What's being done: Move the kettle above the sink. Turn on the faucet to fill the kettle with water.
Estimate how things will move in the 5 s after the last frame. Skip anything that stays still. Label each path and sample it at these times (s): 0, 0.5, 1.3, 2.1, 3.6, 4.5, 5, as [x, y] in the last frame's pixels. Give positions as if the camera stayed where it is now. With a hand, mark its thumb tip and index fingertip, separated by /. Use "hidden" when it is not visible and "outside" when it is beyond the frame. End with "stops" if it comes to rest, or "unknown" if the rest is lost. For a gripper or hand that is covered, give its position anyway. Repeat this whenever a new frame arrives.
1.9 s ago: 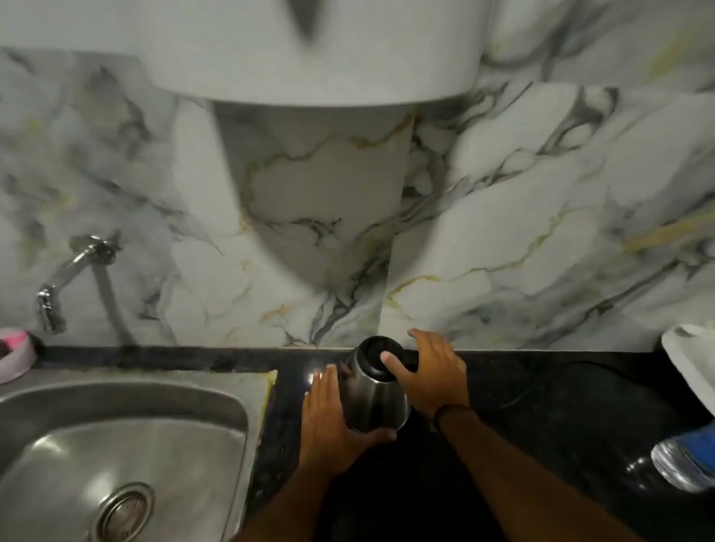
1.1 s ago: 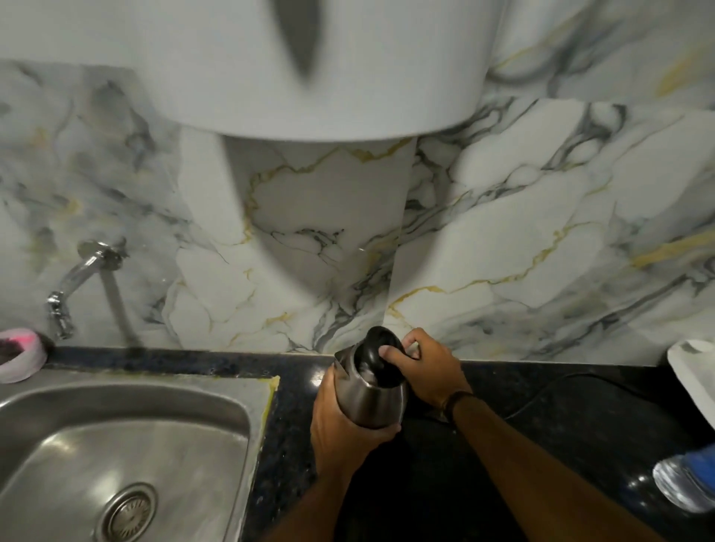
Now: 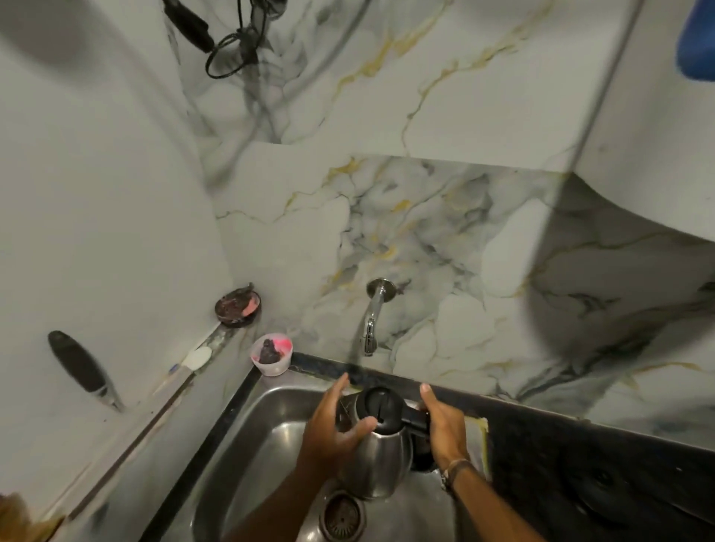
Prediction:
steel kettle with black lid: [377, 445] [355, 435] [351, 432] [365, 424] [363, 406] stops
left hand: [375, 419]/[343, 373] [371, 455]/[343, 376] [368, 451]/[335, 372] [376, 340]/[352, 355] [378, 341]/[364, 339] stops
right hand: [421, 386]/[416, 421] [378, 392]/[401, 418] [364, 383]/[373, 405] [408, 382]/[396, 397] [399, 363]/[391, 376] [403, 365]/[396, 376] [403, 367]/[397, 376]

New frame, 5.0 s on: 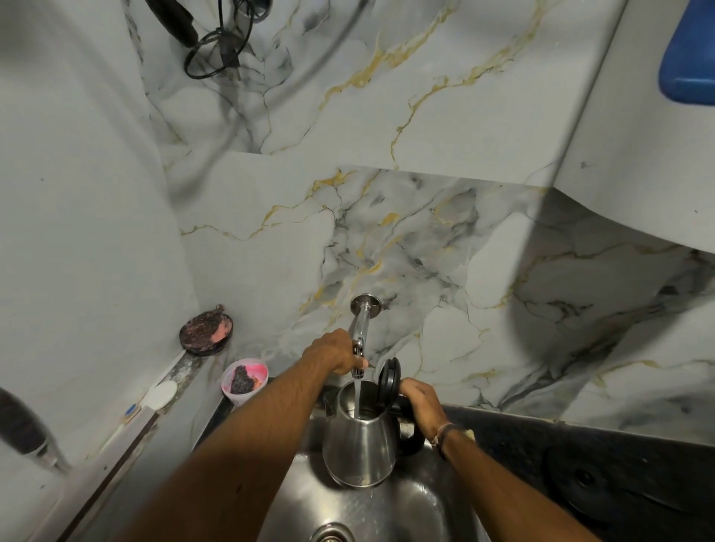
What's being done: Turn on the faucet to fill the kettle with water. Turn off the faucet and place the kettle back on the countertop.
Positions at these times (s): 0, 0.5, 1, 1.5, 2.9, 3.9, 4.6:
left hand: [366, 365]/[349, 361] [367, 365]/[347, 360] [366, 366]/[347, 361] [366, 366]/[347, 361] [367, 365]/[347, 361] [367, 365]/[346, 359] [342, 356]/[335, 368]

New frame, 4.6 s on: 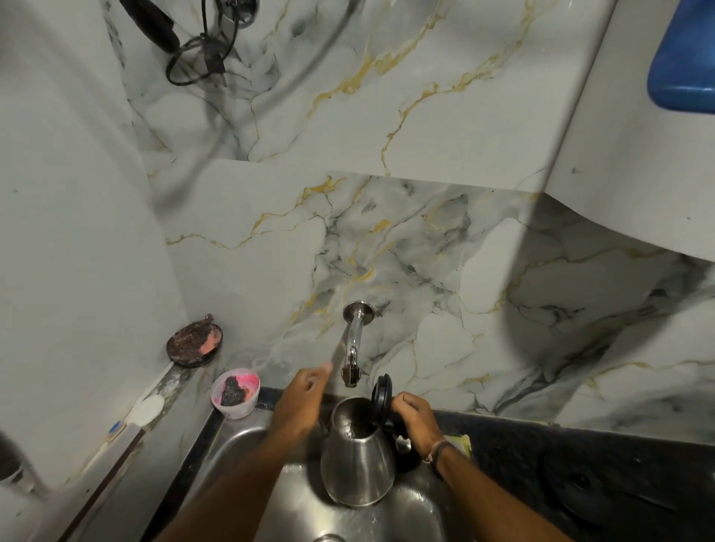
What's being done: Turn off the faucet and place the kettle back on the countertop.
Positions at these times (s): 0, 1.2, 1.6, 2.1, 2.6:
steel kettle with black lid: [359, 456] [531, 517] [617, 504] [629, 468] [620, 468]
left hand: [335, 366]/[328, 378] outside/[487, 470] outside/[573, 466] [678, 526]/[581, 442] [661, 520]/[569, 443]
right hand: [388, 404]/[390, 415] [537, 477]/[566, 492] [642, 438]/[621, 457] [647, 430]/[650, 445] [639, 435]/[646, 444]

